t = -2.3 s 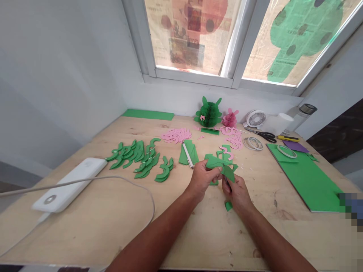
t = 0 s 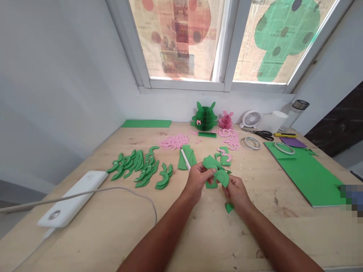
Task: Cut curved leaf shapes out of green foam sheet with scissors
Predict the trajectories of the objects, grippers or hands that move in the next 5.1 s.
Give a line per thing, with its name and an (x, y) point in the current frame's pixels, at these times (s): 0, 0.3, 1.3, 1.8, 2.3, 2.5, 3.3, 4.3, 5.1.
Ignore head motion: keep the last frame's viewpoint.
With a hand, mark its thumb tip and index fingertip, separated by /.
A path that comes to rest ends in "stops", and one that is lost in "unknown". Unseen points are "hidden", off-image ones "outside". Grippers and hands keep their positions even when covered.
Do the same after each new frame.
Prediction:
green foam piece: (216, 170) (216, 169) (217, 171) (216, 172) (214, 173) (214, 174) (215, 174) (215, 175) (213, 177)
small dark scissors: (225, 186) hidden hidden hidden hidden (221, 177) (223, 180) (223, 180) (218, 179)

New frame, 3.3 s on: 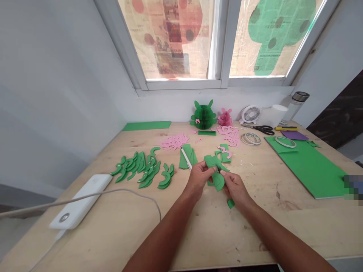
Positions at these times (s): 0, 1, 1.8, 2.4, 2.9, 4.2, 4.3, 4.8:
left hand: (218, 168)/(217, 169) (218, 169)/(216, 170) (216, 171)/(215, 172) (213, 175)/(213, 176) (213, 172)/(211, 174) (214, 172)/(208, 176) stops

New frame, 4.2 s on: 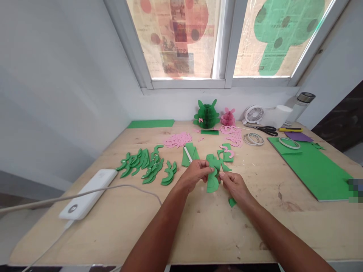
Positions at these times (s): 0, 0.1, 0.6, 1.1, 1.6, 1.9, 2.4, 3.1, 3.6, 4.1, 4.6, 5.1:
green foam piece: (213, 173) (213, 173) (213, 173) (214, 173) (215, 173) (215, 173) (219, 174) (214, 167) (210, 163) (218, 165) (213, 160) (213, 161)
small dark scissors: (220, 175) (220, 175) (219, 175) (220, 176) (221, 175) (222, 175) (222, 175) (222, 173) (221, 172) (231, 170) (229, 172) (226, 173)
left hand: (216, 170)/(211, 174) (216, 170)/(211, 174) (216, 171)/(211, 174) (216, 168)/(210, 169) (215, 166)/(209, 168) (216, 165)/(209, 168) (218, 166)/(211, 168) (211, 159)/(204, 162) (207, 156)/(202, 159) (217, 161)/(211, 164) (219, 164)/(217, 164) (219, 164)/(218, 165)

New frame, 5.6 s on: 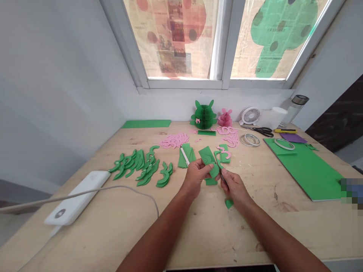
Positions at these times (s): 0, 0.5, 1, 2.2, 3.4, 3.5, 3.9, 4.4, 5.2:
green foam piece: (209, 162) (209, 162) (209, 162) (209, 161) (212, 169) (212, 169) (214, 171) (218, 177) (217, 179)
left hand: (216, 165)/(215, 166) (216, 165)/(215, 167) (216, 165)/(215, 166) (216, 165)/(214, 165) (212, 163)/(209, 167) (212, 164)/(209, 168) (214, 163)/(209, 169) (217, 167)/(211, 174) (215, 165)/(212, 171)
right hand: (222, 169)/(218, 182) (222, 169)/(217, 181) (221, 169)/(218, 181) (223, 169)/(218, 181) (224, 170)/(221, 181) (223, 170)/(223, 184) (221, 170)/(226, 188) (223, 170)/(227, 187) (222, 170)/(227, 185)

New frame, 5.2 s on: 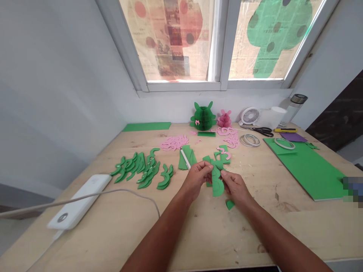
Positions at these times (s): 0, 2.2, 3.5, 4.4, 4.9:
right hand: (222, 171)/(227, 186) (222, 170)/(219, 184) stops

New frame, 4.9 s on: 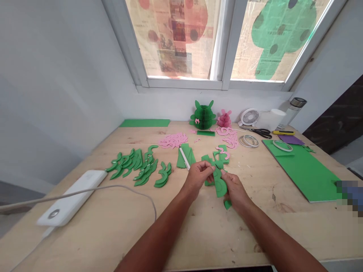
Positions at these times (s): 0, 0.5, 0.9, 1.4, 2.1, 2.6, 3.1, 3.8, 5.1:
green foam piece: (220, 181) (218, 181) (216, 181) (215, 181) (213, 181) stops

